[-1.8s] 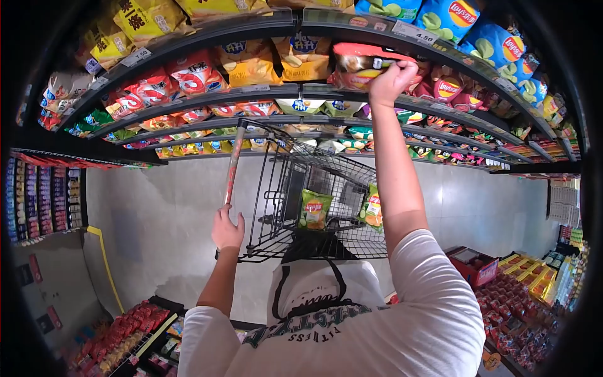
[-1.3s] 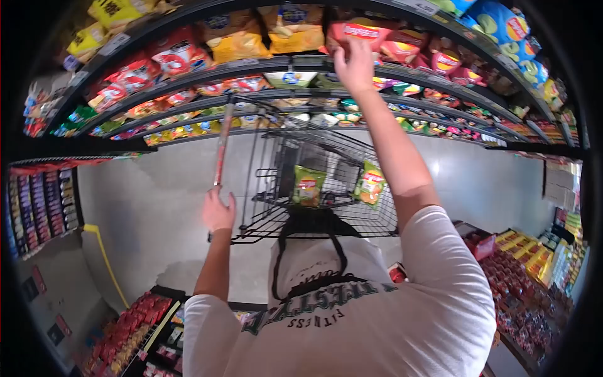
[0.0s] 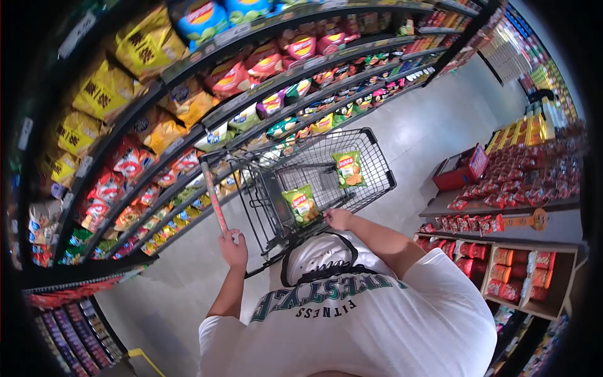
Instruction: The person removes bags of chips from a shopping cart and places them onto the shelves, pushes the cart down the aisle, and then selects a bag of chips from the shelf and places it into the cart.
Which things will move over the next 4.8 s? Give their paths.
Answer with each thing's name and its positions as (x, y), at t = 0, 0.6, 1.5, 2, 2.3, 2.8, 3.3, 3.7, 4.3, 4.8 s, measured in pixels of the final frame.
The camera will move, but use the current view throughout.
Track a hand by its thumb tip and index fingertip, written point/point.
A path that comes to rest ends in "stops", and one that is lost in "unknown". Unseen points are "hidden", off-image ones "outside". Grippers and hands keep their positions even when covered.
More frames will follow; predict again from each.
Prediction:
metal shopping cart: (297, 188) (338, 184) (366, 146) (373, 141) (384, 131) (400, 119) (405, 118) (396, 119) (391, 117) (383, 115)
left hand: (240, 236)/(237, 233) (256, 230)/(247, 217) (299, 197)/(294, 192) (317, 190)/(311, 185) (342, 160)/(323, 162) (407, 167)/(400, 162) (412, 154)/(407, 153) (402, 152)/(397, 150) (399, 150)/(396, 147) (377, 137)/(367, 136)
right hand: (325, 221)/(325, 217) (408, 247)/(408, 246) (433, 208)/(432, 210) (437, 174)/(434, 174) (445, 152)/(442, 152) (449, 148)/(447, 148) (439, 140)/(437, 141) (432, 138)/(431, 139) (426, 134)/(425, 134) (407, 110)/(406, 106)

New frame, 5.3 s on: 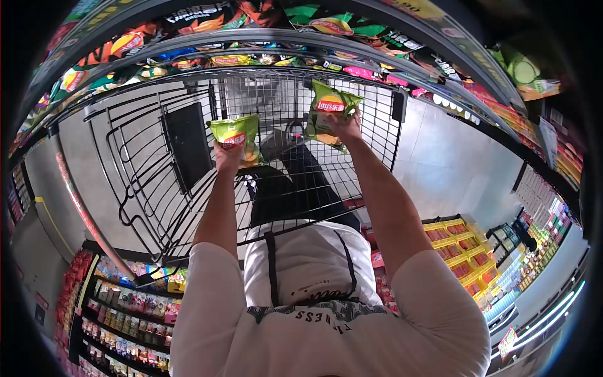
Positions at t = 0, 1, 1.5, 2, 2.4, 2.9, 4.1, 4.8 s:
metal shopping cart: (250, 156) (250, 156) (250, 156) (250, 156) (250, 156) (243, 133) (178, 194) (170, 224)
green Lay's chip bag: (236, 139) (248, 176) hidden hidden hidden hidden hidden hidden
green Lay's chip bag: (332, 113) (369, 113) (475, 24) (482, 16) (534, 43) stops
left hand: (244, 146)/(220, 138) (248, 198)/(210, 159) unknown
right hand: (327, 117)/(356, 103) (424, 190)/(460, 157) unknown

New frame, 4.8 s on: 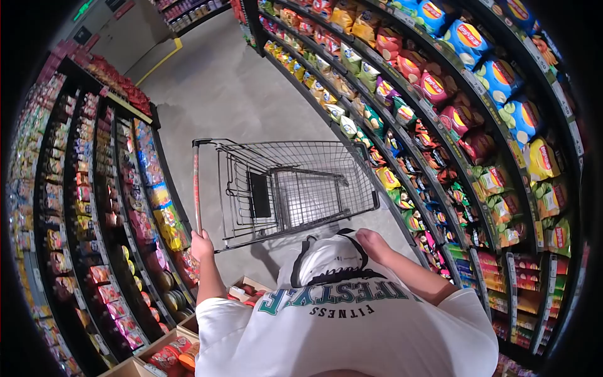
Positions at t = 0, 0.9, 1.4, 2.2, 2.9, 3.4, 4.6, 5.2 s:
metal shopping cart: (287, 191) (249, 169) (232, 136) (210, 111) (187, 117) (177, 110) (164, 87) (149, 74)
left hand: (204, 231)/(198, 236) (203, 222)/(198, 227) (205, 190)/(194, 192) (213, 161)/(221, 165) (221, 259)/(223, 261) (199, 258)/(202, 259) (168, 170)/(170, 171) (148, 160)/(150, 161)
right hand: (357, 236)/(359, 240) (332, 253)/(339, 263) (325, 200)/(325, 192) (222, 138)/(219, 137) (192, 152)/(185, 142) (182, 147)/(181, 144) (154, 135)/(157, 133) (142, 107)/(144, 107)

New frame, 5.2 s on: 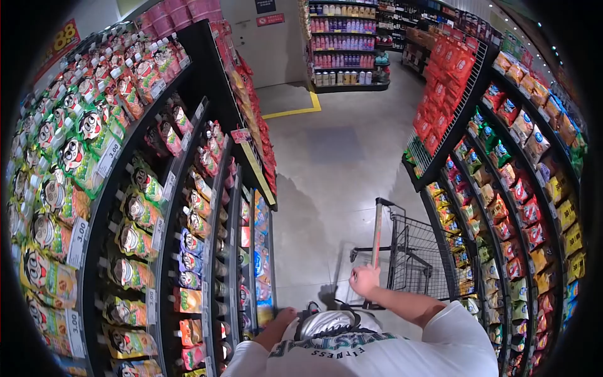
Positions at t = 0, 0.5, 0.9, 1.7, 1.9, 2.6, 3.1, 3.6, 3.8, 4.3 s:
metal shopping cart: (415, 259) (406, 209) (398, 181) (406, 151) (407, 147) (428, 142) (434, 143) (435, 145) (437, 149) (436, 159)
left hand: (299, 315)/(298, 313) (285, 296)/(285, 296) (294, 241)/(294, 243) (291, 193)/(290, 198) (297, 167)/(296, 171) (342, 146)/(342, 148) (374, 133)/(372, 136) (387, 128)/(386, 131) (388, 130)/(386, 132) (385, 124)/(383, 125)
right hand: (354, 277)/(356, 277) (348, 211)/(350, 211) (352, 176)/(354, 176) (369, 141)/(371, 142) (373, 136)/(374, 138) (394, 127)/(394, 127) (401, 125)/(401, 126) (405, 126)/(405, 126) (406, 129)/(407, 129) (407, 138)/(407, 138)

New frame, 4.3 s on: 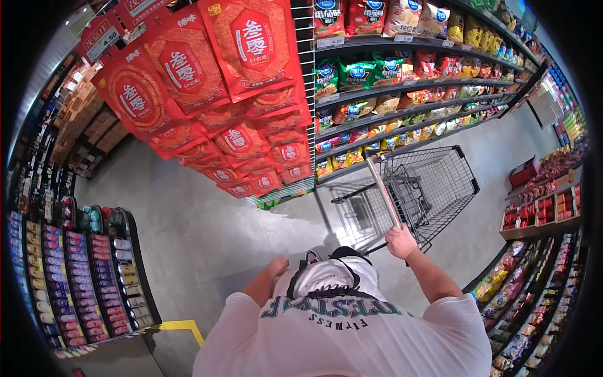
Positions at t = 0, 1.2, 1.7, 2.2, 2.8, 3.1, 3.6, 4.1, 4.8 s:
metal shopping cart: (422, 196) (418, 193) (412, 201) (410, 207) (406, 206) (402, 203) (412, 194) (414, 192) (418, 183)
left hand: (289, 264)/(287, 266) (286, 268)/(286, 267) (286, 269)/(285, 267) (339, 254)/(340, 251) (342, 255)/(344, 254) (272, 272)/(272, 273) (313, 258)/(312, 256) (349, 246)/(344, 246) (394, 201)/(393, 194)
right hand: (390, 244)/(389, 242) (364, 227)/(364, 227) (355, 213)/(353, 209) (362, 244)/(360, 243) (363, 250)/(361, 249) (360, 241)/(358, 241) (363, 226)/(361, 216) (404, 237)/(405, 230) (416, 234)/(415, 233)

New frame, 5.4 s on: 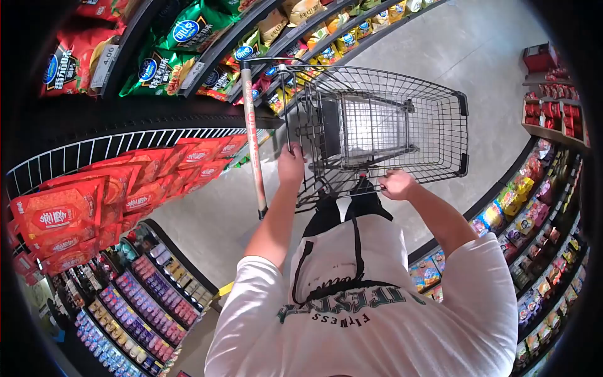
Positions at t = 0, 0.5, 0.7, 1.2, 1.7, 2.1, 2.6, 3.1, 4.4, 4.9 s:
metal shopping cart: (367, 132) (361, 133) (364, 128) (367, 127) (368, 123) (380, 125) (378, 116) (392, 95) (419, 77) (421, 86)
left hand: (296, 146)/(298, 148) (302, 143)/(304, 145) (308, 139)/(307, 141) (316, 136)/(310, 137) (321, 124)/(315, 124) (323, 115)/(317, 115) (327, 98)/(319, 99) (341, 65)/(332, 66) (357, 28)/(345, 28) (356, 21)/(347, 22)
right hand: (385, 192)/(385, 185) (387, 187)/(390, 180) (390, 184)/(392, 176) (390, 182)/(394, 177) (388, 184)/(390, 179) (383, 183)/(387, 177) (376, 177)/(380, 171) (375, 155)/(379, 152) (425, 145)/(436, 141) (439, 185)/(439, 190)

